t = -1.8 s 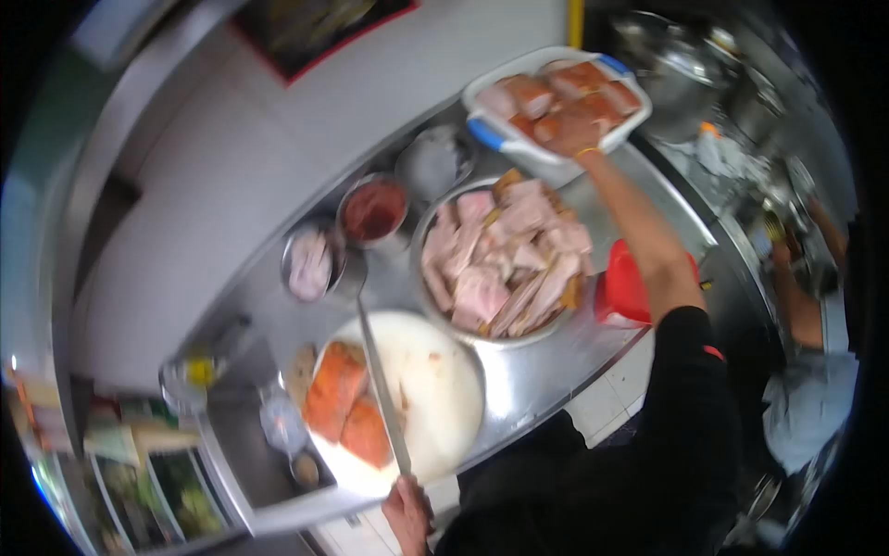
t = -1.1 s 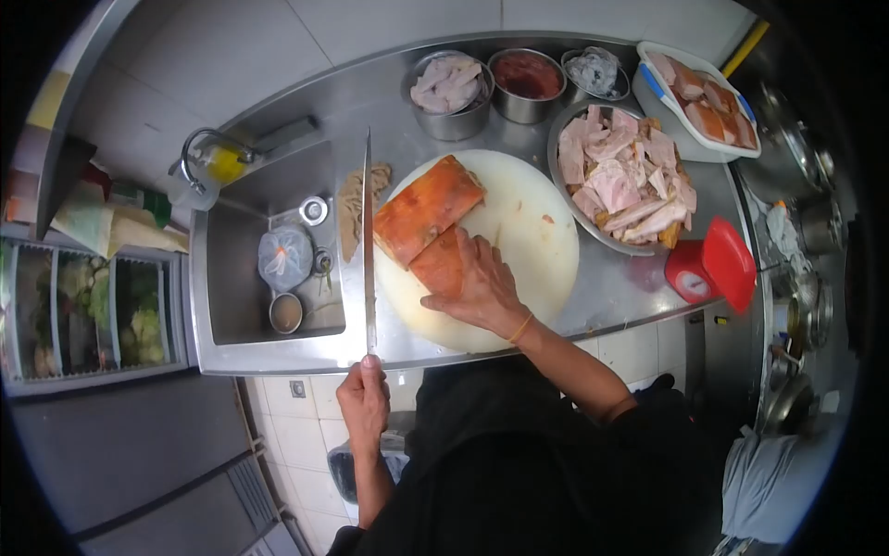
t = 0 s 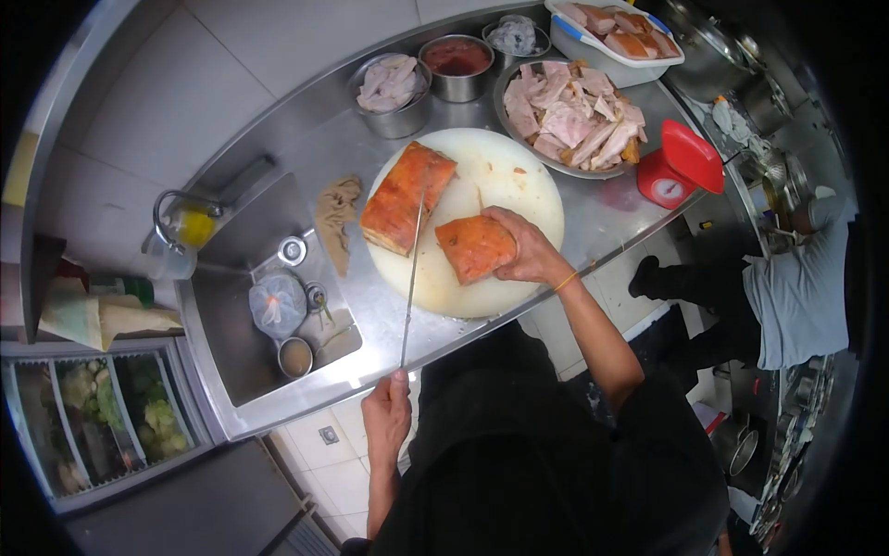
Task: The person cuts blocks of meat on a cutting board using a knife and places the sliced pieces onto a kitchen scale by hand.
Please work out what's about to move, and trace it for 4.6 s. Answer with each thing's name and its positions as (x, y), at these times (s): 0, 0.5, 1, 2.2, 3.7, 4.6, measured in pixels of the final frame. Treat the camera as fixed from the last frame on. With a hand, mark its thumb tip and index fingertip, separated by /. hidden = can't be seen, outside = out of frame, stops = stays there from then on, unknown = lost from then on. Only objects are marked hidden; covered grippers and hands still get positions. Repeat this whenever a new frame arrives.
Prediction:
long knife with yellow handle: (413, 285) (428, 295) (420, 280) (449, 294) (451, 296) (459, 302)
small roast pork block: (475, 247) (503, 238) (498, 258) (490, 237) (482, 257) (475, 247)
left hand: (396, 371)/(405, 393) (420, 367)/(427, 396) (413, 364)/(422, 393) (428, 380)/(434, 408) (433, 385)/(438, 415) (439, 390)/(435, 419)
right hand: (498, 271)/(486, 213) (486, 286)/(502, 232) (497, 294)/(451, 243) (512, 227)/(502, 207) (474, 296)/(478, 231) (486, 261)/(480, 231)

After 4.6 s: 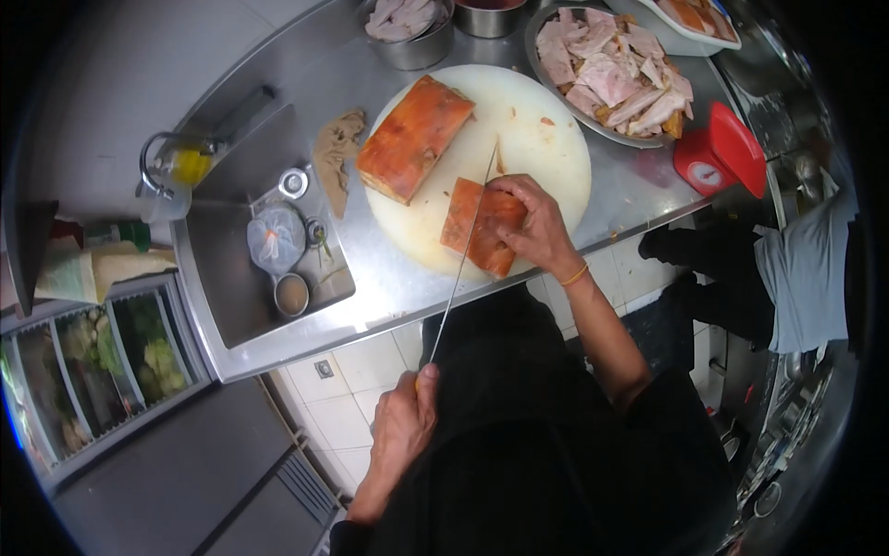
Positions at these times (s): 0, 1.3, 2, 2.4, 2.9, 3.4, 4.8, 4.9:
long knife with yellow handle: (461, 267) (459, 265) (456, 264) (457, 265) (456, 263) (460, 240) (463, 231) (465, 229)
left hand: (428, 366)/(422, 393) (430, 364)/(421, 390) (429, 363)/(420, 393) (428, 363)/(419, 392) (426, 357)/(417, 388) (431, 328)/(421, 367) (443, 285)/(433, 321) (446, 283)/(435, 318)
right hand: (498, 223)/(495, 188) (501, 198)/(490, 188) (492, 212)/(490, 184) (495, 210)/(489, 184) (507, 186)/(492, 182) (485, 213)/(487, 187) (425, 110)/(458, 55) (424, 114)/(459, 57)

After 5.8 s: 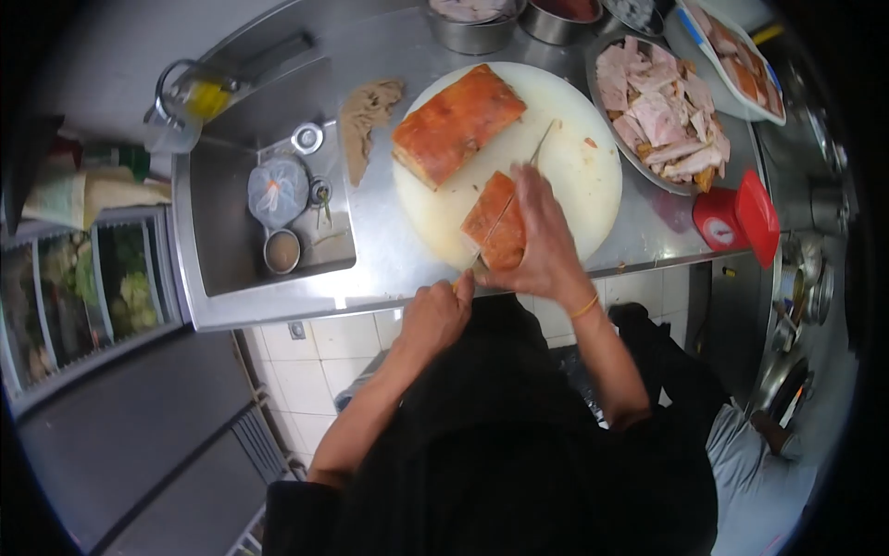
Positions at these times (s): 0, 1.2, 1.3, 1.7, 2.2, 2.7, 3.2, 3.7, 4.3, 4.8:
long knife with yellow handle: (500, 217) (474, 206) (481, 208) (503, 217) (514, 224) (503, 216) (486, 223) (487, 228) (526, 245) (501, 223)
small roast pork block: (504, 229) (530, 210) (544, 208) (753, 183) (764, 212) (761, 222) stops
thin brown meat scrap: (534, 171) (534, 171) (534, 171) (534, 171) (534, 171) (534, 171) (532, 169) (541, 219) hidden hidden
left hand: (466, 275)/(447, 306) (431, 280)/(417, 305) (432, 286)/(421, 314) (453, 300)/(450, 332) (469, 306)/(464, 337) (469, 311)/(467, 339) (454, 324)/(457, 350) (431, 320)/(429, 346) (450, 313)/(429, 339) (448, 319)/(442, 340)
right hand: (493, 255)/(521, 161) (545, 242)/(550, 206) (555, 239)/(560, 201) (741, 206)/(759, 185) (756, 220)/(771, 208) (714, 181)/(729, 157) (532, 189)/(531, 185) (564, 232)/(560, 228) (526, 436)/(527, 437) (679, 327)/(692, 322)

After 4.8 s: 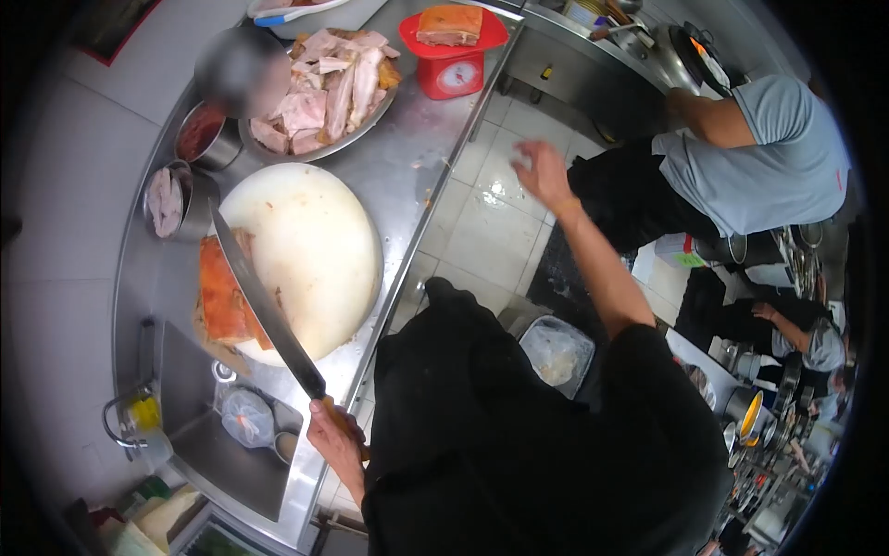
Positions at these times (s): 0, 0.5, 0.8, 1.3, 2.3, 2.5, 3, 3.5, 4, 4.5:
long knife with yellow handle: (272, 317) (288, 316) (295, 314) (271, 330) (291, 334) (291, 334) (290, 327) (270, 275) (301, 307) (314, 326)
small roast pork block: (449, 25) (441, 26) (440, 24) (301, 184) (290, 280) (290, 280) (289, 279) (292, 275) (295, 278) (299, 282)
left hand: (307, 401)/(341, 410) (332, 388)/(369, 395) (342, 390)/(378, 399) (322, 403)/(360, 412) (323, 418)/(343, 437) (323, 416)/(343, 438) (317, 404)/(341, 429) (289, 327)/(316, 355) (328, 368)/(351, 393) (341, 382)/(367, 408)
right hand: (515, 168)/(518, 150) (448, 36)/outside (441, 28)/(433, 13) (295, 171)/(286, 161) (290, 280)/(269, 253) (289, 281)/(270, 253) (284, 286)/(271, 253) (286, 289)/(275, 253) (290, 283)/(273, 255) (290, 278)/(273, 251)

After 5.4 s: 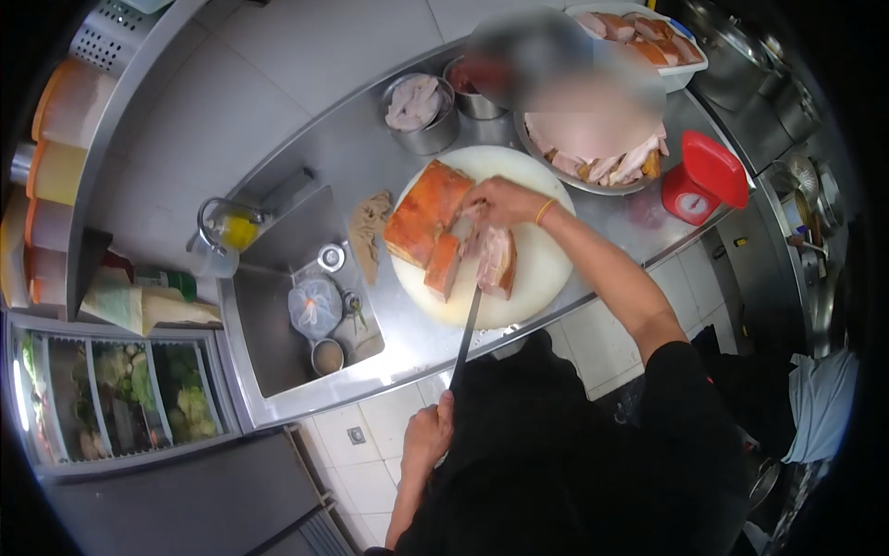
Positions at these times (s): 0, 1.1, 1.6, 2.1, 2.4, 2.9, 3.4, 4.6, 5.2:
long knife with yellow handle: (468, 331) (475, 306) (477, 306) (463, 308) (447, 300) (442, 298) (438, 287) (466, 290) (462, 287)
small roast pork block: (496, 261) (496, 261) (496, 261) (496, 261) (496, 270) (501, 230) (679, 143) (709, 165) (574, 201)
thin pale pork slice: (469, 225) (476, 216) (595, 71) hidden hidden hidden hidden hidden hidden
left hand: (444, 391)/(446, 423) (454, 361)/(456, 397) (461, 365)/(467, 399) (447, 376)/(450, 408) (427, 375)/(430, 404) (417, 371)/(421, 396) (419, 359)/(424, 386) (443, 364)/(442, 395) (432, 367)/(434, 390)
right hand: (476, 217)/(466, 211) (490, 213)/(497, 209) (596, 63)/(603, 67) (544, 198)/(518, 177) (517, 275)/(495, 254) (512, 248)/(509, 216) (672, 163)/(681, 138) (699, 165)/(710, 144) (589, 167)/(578, 181)

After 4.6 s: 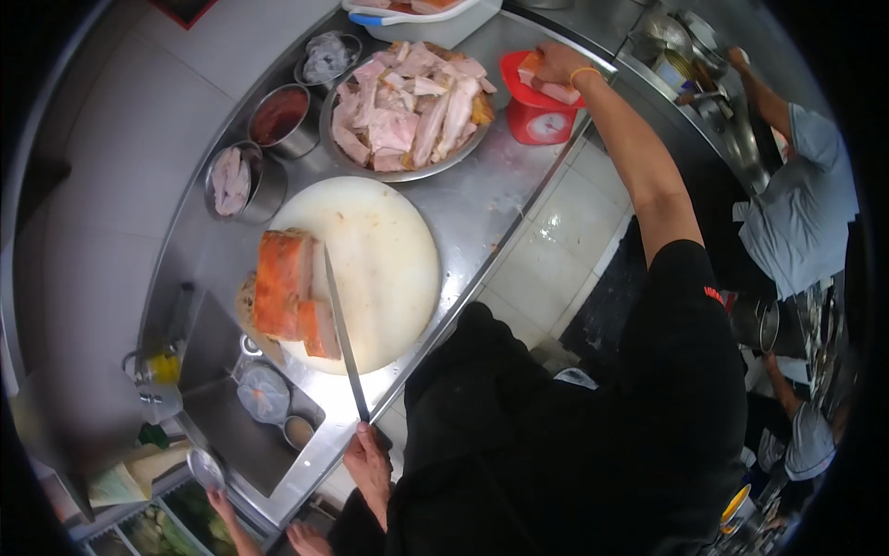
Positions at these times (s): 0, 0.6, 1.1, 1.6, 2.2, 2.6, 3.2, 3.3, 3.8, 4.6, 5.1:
long knife with yellow handle: (346, 345) (341, 344) (336, 360) (342, 364) (358, 368) (349, 343) (364, 363) (350, 337) (370, 372) (363, 354) (363, 381)
small roast pork block: (546, 76) (406, 200) (346, 272) (364, 319) (366, 322) (368, 323) (370, 320) (370, 320) (371, 323) (372, 322) (380, 317)
small roast pork end piece: hidden hidden hidden hidden hidden hidden (319, 344) (319, 344) (319, 344) (319, 344) (314, 317)
left hand: (359, 423)/(379, 444) (352, 428)/(372, 441) (353, 434)/(374, 445) (358, 440)/(376, 455) (370, 444)/(380, 463) (361, 415)/(375, 435) (376, 436)/(387, 452) (366, 410)/(378, 427) (380, 441)/(389, 457) (373, 418)/(387, 443) (372, 439)/(387, 457)
right hand: (533, 84)/(539, 54) (395, 165)/(401, 178) (367, 281)/(319, 253) (368, 336)/(346, 306) (370, 337)/(349, 319) (372, 337)/(350, 319) (372, 337)/(352, 318) (372, 338)/(352, 319) (372, 337)/(353, 322) (367, 340)/(346, 319) (329, 312)/(338, 296)

